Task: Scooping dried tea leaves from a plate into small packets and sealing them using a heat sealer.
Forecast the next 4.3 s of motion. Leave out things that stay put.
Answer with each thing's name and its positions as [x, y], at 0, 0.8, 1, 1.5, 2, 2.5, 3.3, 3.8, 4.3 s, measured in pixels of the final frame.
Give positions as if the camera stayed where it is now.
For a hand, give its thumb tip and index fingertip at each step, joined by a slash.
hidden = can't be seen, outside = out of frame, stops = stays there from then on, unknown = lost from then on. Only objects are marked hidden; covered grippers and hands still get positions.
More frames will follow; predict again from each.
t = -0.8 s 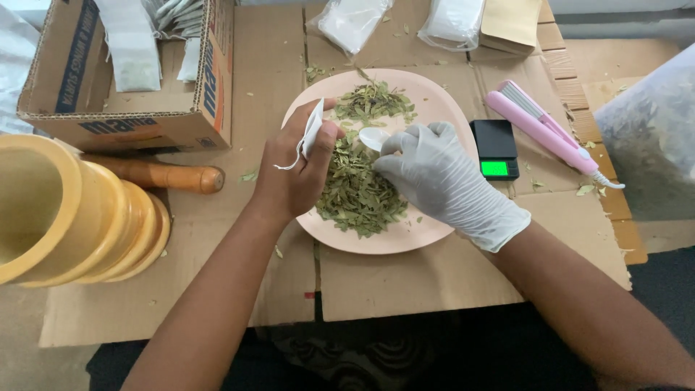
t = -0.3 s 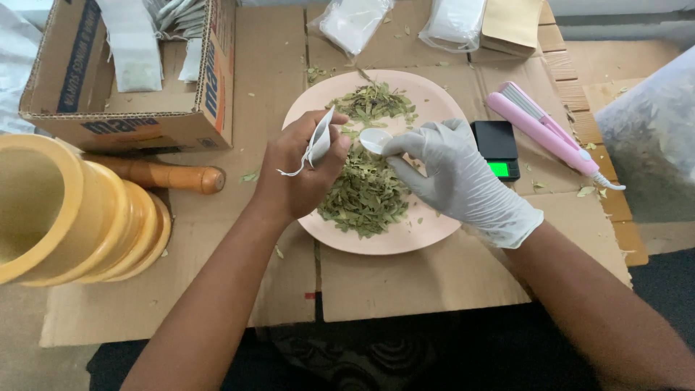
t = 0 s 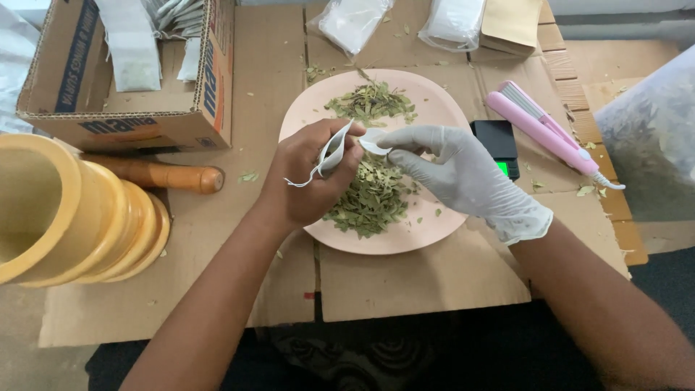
white drawstring tea bag: [333, 150] [355, 167] [353, 166] [345, 156] [326, 141] [369, 146] [525, 89] [505, 116] [496, 119]
white plastic spoon: [376, 143] [373, 136] [373, 136] [376, 139] [372, 139] [426, 150] [390, 140] stops
left hand: [355, 148]/[360, 132] [376, 164]/[380, 149] [375, 163]/[375, 146] [368, 155]/[365, 146] [352, 141]/[347, 124] [387, 160]/[387, 142] [505, 112]/[487, 77] [491, 131]/[493, 128] [480, 136]/[480, 133]
right hand: [389, 155]/[374, 143] [390, 162]/[380, 138] [391, 158]/[380, 135] [386, 151]/[375, 128] [379, 164]/[376, 157] [394, 138]/[398, 129] [530, 116]/[543, 79] [521, 134]/[519, 103] [510, 133]/[506, 121]

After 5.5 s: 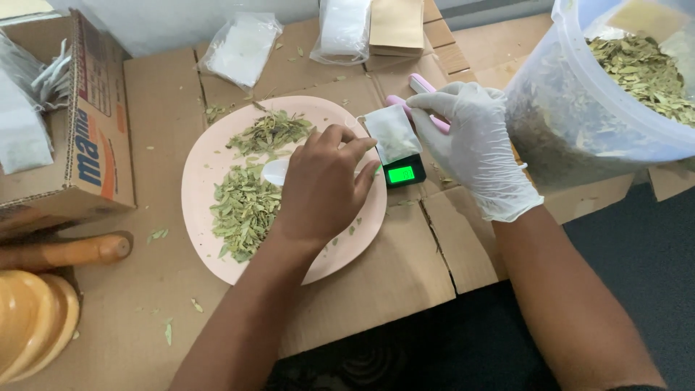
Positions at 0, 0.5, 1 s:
right hand: [408, 120]/[403, 111] [406, 122]/[403, 115] [402, 134]/[407, 116]

